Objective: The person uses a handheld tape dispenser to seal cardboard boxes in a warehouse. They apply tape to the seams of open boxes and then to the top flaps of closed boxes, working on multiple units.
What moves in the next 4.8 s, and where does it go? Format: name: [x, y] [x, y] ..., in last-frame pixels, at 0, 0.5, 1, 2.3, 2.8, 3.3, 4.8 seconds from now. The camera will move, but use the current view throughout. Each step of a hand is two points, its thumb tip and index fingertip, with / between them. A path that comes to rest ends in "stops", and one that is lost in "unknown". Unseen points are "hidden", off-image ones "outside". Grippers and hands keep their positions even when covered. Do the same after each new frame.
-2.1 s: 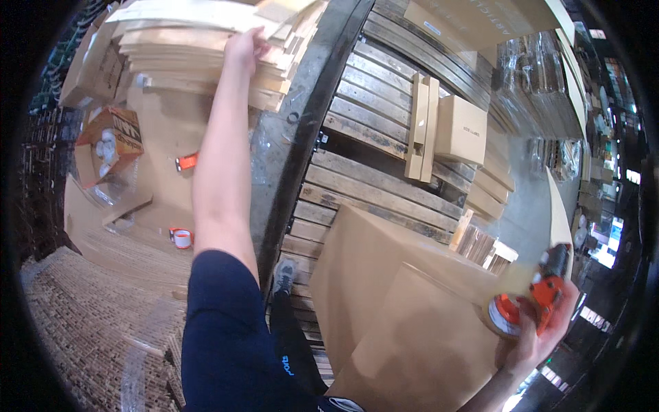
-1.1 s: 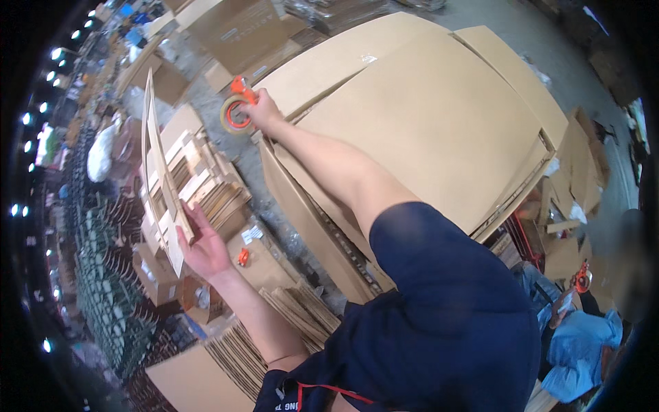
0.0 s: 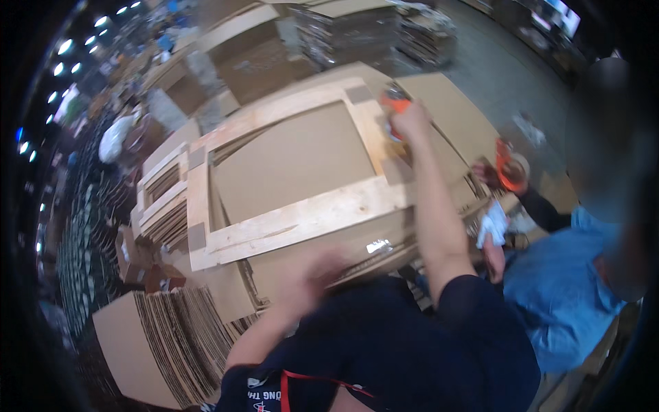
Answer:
orange tape dispenser: [394, 115] [386, 125] [420, 105] [431, 108] [418, 119] [418, 117] [438, 129]
rectangular wooden frame: [293, 168] [296, 175] [308, 163] [312, 153] [328, 163] [329, 164] [333, 182]
left hand: [330, 261]/[330, 244] [216, 239]/[191, 233] [211, 233]/[202, 235] [204, 229]/[202, 221] [224, 241]/[211, 238] [234, 224]/[220, 231] [250, 242]/[231, 253]
right hand: [389, 114]/[394, 116] [391, 116]/[400, 120] [397, 103]/[398, 104] [433, 107]/[437, 112] [423, 114]/[432, 116] [420, 117]/[425, 118] [438, 125]/[439, 114]

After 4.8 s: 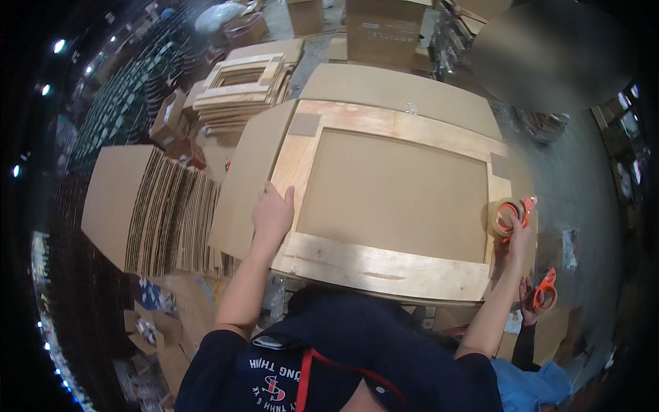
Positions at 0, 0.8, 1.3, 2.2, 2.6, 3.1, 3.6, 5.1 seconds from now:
orange tape dispenser: [510, 215] [509, 212] [509, 212] [485, 182] [487, 170] [481, 154] [488, 157] [270, 155]
rectangular wooden frame: [399, 194] [399, 192] [412, 200] [391, 212] [408, 203] [412, 212] [394, 207] [354, 221]
large cardboard box: [391, 201] [391, 201] [391, 201] [391, 201] [391, 201] [391, 201] [391, 201] [351, 227]
left hand: [291, 191]/[267, 187] [296, 177]/[284, 173] [292, 186]/[275, 181] [289, 212]/[279, 187] [293, 209]/[271, 184] [291, 220]/[275, 191] [295, 217]/[282, 196] [264, 291]/[269, 246]
right hand: [513, 213]/[519, 203] [513, 207]/[515, 199] [514, 212]/[517, 208] [485, 181]/[493, 177] [488, 168]/[495, 163] [482, 155]/[492, 155] [488, 153]/[499, 142] [268, 151]/[277, 144]

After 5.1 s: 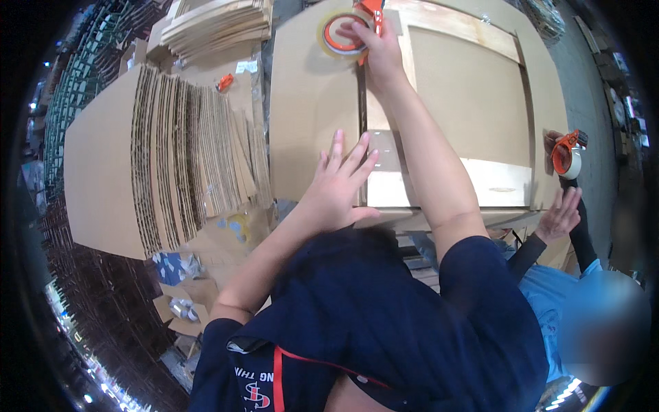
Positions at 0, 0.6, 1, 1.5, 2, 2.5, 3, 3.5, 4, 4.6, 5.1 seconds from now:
orange tape dispenser: [352, 29] [381, 65] [381, 97] [373, 108] [367, 106] [388, 108] [445, 142] [465, 79] [437, 1] [403, 17] outside
large cardboard box: [453, 113] [458, 116] [456, 121] [462, 122] [448, 127] [459, 101] [457, 100] [457, 108] [473, 110] [462, 69] [462, 69]
left hand: [375, 213]/[373, 149] [378, 205]/[368, 150] [368, 218]/[373, 170] [355, 170]/[357, 161] [344, 165]/[346, 162] outside [423, 33]/[420, 10] [420, 48]/[432, 25] [386, 27]/[398, 19] outside outside
right hand: [355, 21]/[357, 17] [383, 66]/[391, 53] [379, 109]/[389, 85] [376, 115]/[385, 90] [367, 113]/[381, 96] [385, 120]/[401, 100] [440, 143]/[463, 138] [450, 76]/[494, 93] outside/[446, 2] [397, 13]/[410, 14] outside

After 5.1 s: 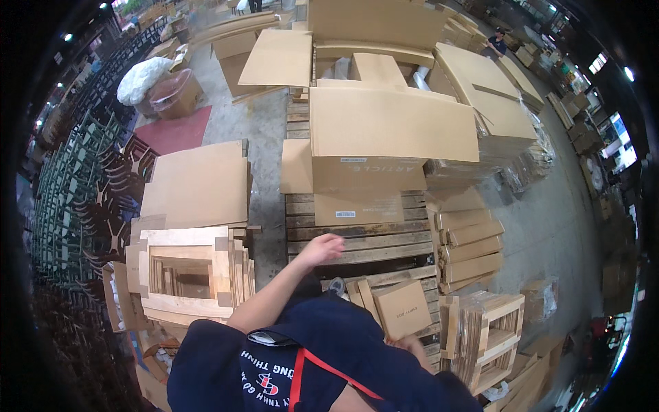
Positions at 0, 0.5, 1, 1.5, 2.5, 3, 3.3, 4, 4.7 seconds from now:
orange tape dispenser: [426, 329] [451, 152] [435, 83] [434, 90] [432, 90] [436, 90] [438, 89] [408, 67] [410, 83]
large cardboard box with padded contents: [373, 118] [375, 90] [380, 91] [411, 49] [403, 68] [396, 88] [389, 77] stops
left hand: [342, 237]/[345, 238] [359, 136]/[363, 137] [357, 135]/[359, 143] [390, 5]/outside [380, 6]/outside [379, 44]/[371, 47] [395, 56]/[396, 69] [398, 59]/[399, 63] [380, 42]/[377, 34]
right hand: [390, 329]/[388, 333] [449, 157]/[460, 146] [432, 91]/[443, 81] [429, 96]/[440, 89] [427, 97]/[437, 88] [431, 98]/[440, 87] [433, 96]/[442, 87] [407, 80]/[413, 63] [409, 90]/[414, 81]

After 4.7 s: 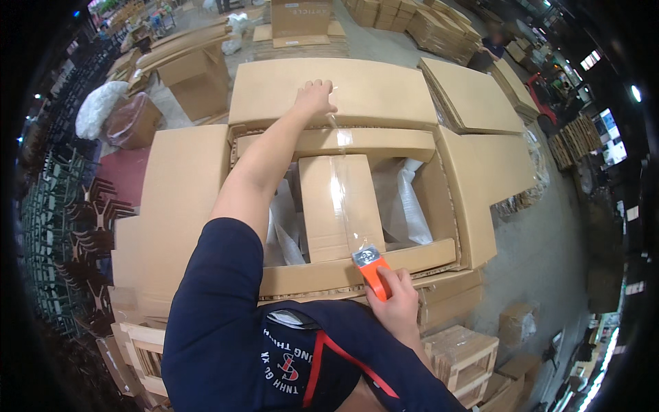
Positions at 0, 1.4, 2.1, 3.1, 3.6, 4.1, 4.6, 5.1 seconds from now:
orange tape dispenser: [373, 271] [360, 270] [363, 271] [367, 267] [368, 266] [369, 267] [375, 267] [385, 313]
left hand: [333, 111]/[330, 91] [333, 136]/[337, 122] [343, 127]/[336, 122] [349, 129]/[337, 121] [335, 121]/[333, 114] [347, 128]/[341, 120] [366, 217]/[364, 193] [396, 256]/[396, 230]
right hand: [370, 289]/[381, 270] [363, 288]/[370, 273] [367, 289]/[371, 272] [372, 285]/[375, 266] [373, 285]/[376, 265] [374, 285]/[378, 264] [372, 283]/[384, 267] [382, 319]/[390, 301]

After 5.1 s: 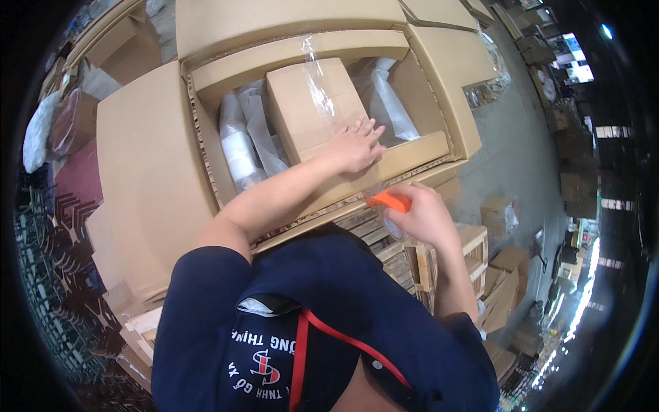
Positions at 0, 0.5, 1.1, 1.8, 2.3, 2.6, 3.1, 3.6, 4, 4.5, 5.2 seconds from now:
orange tape dispenser: [391, 206] [400, 224] [423, 227] [458, 200] [418, 145] [417, 142] [417, 139] [442, 151] [365, 295] [382, 307] [399, 323]
left hand: [381, 149]/[374, 124] [383, 195]/[388, 179] [364, 190]/[359, 182] [348, 196]/[368, 145] [349, 195]/[367, 153] [348, 192]/[363, 144] [369, 177]/[382, 149] [366, 197]/[384, 170] [368, 197]/[395, 179] [371, 199]/[402, 171] [379, 227]/[389, 203]
right hand: [391, 213]/[392, 193] [398, 231]/[397, 220] [427, 231]/[420, 218] [464, 211]/[463, 193] [419, 156]/[428, 136] [416, 155]/[424, 137] [417, 150]/[425, 133] [449, 169]/[451, 154] [366, 303]/[370, 289] [385, 307]/[378, 293] [395, 328]/[396, 318]

